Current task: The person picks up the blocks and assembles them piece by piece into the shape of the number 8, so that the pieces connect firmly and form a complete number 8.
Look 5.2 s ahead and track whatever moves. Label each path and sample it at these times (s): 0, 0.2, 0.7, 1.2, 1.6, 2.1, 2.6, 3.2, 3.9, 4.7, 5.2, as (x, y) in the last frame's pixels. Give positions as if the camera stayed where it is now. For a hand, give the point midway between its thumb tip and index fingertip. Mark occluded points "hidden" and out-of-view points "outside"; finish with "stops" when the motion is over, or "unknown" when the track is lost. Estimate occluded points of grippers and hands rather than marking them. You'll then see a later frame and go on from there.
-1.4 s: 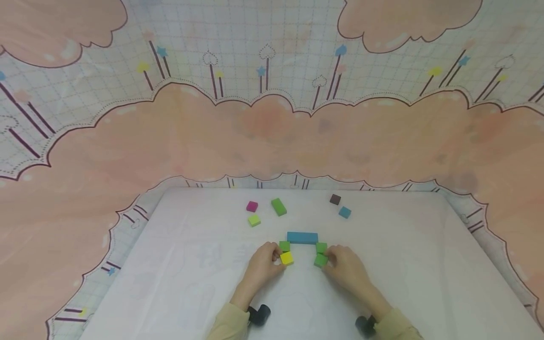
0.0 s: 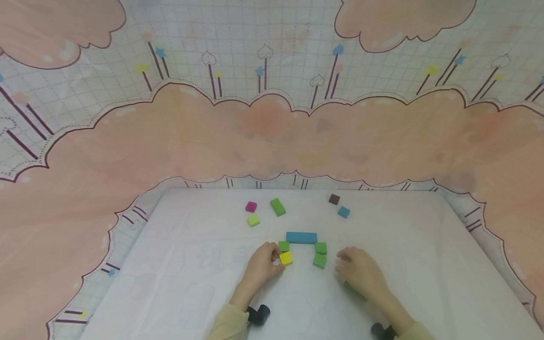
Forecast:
long green block: (354, 289) (354, 289) (354, 289) (357, 286) (358, 286) (359, 285) (359, 285) (358, 285) (354, 282) (343, 279) (336, 277)
right hand: (331, 260) (335, 263) (344, 274) (349, 285) (351, 288) (352, 288) (352, 288) (351, 288) (347, 285) (336, 280) (328, 278)

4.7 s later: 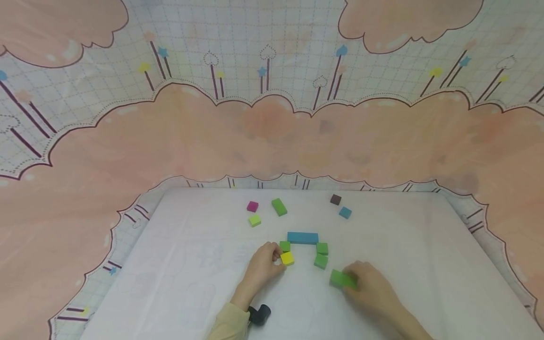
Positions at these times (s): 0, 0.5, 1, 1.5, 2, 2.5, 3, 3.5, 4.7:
long green block: (343, 280) (337, 279) (328, 276) (317, 274) (309, 272) (307, 271) stops
right hand: (336, 281) (329, 279) (321, 275) (310, 274) (302, 272) (301, 271) stops

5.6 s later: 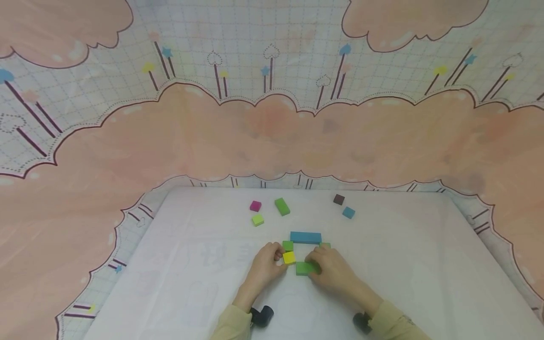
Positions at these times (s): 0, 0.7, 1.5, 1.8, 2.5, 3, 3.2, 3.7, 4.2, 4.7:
left hand: (280, 260) (280, 260) (275, 253) (275, 249) (278, 239) (283, 233) stops
right hand: (301, 268) (301, 267) (314, 253) (322, 247) (329, 249) (326, 259) (325, 261) (324, 259) (328, 255) (335, 245)

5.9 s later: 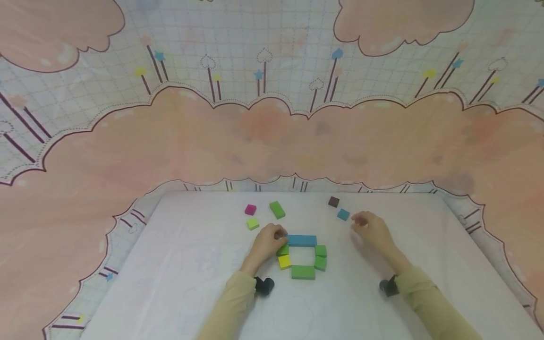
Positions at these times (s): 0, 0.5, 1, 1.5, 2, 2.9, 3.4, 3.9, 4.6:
small blue square block: (343, 214) (343, 214) (343, 214) (344, 214) (344, 214) (343, 215) (341, 215) (338, 215) (331, 217)
right hand: (347, 221) (345, 213) (342, 213) (341, 214) (340, 214) (340, 215) (338, 216) (334, 215) (329, 218)

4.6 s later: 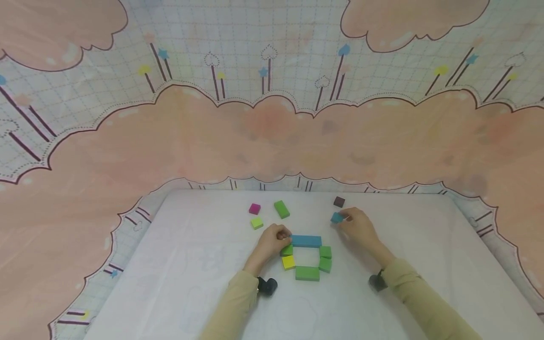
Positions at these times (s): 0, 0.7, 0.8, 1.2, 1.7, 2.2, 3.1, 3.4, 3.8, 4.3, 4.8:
small blue square block: (337, 218) (328, 223) (327, 224) (325, 228) (323, 230) stops
left hand: (285, 237) (285, 237) (285, 238) (285, 237) (285, 237) (285, 238) (285, 237) (283, 236) (280, 233) (265, 230) (253, 226)
right hand: (334, 219) (325, 223) (324, 224) (321, 228) (319, 230) stops

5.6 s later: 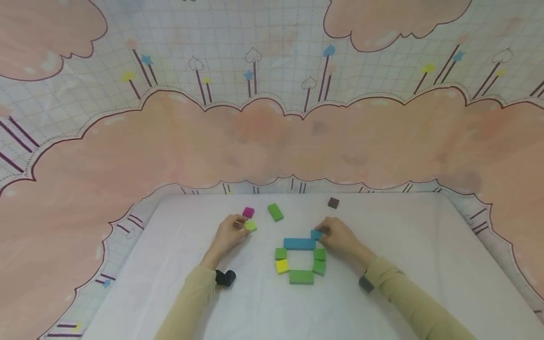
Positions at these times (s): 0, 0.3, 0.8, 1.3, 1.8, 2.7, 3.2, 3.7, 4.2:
small lime-green square block: (251, 226) (250, 227) (251, 226) (251, 226) (251, 226) (260, 228) (268, 229) (276, 230) (279, 230)
left hand: (243, 226) (243, 227) (243, 228) (244, 227) (244, 227) (253, 229) (261, 230) (269, 230) (272, 231)

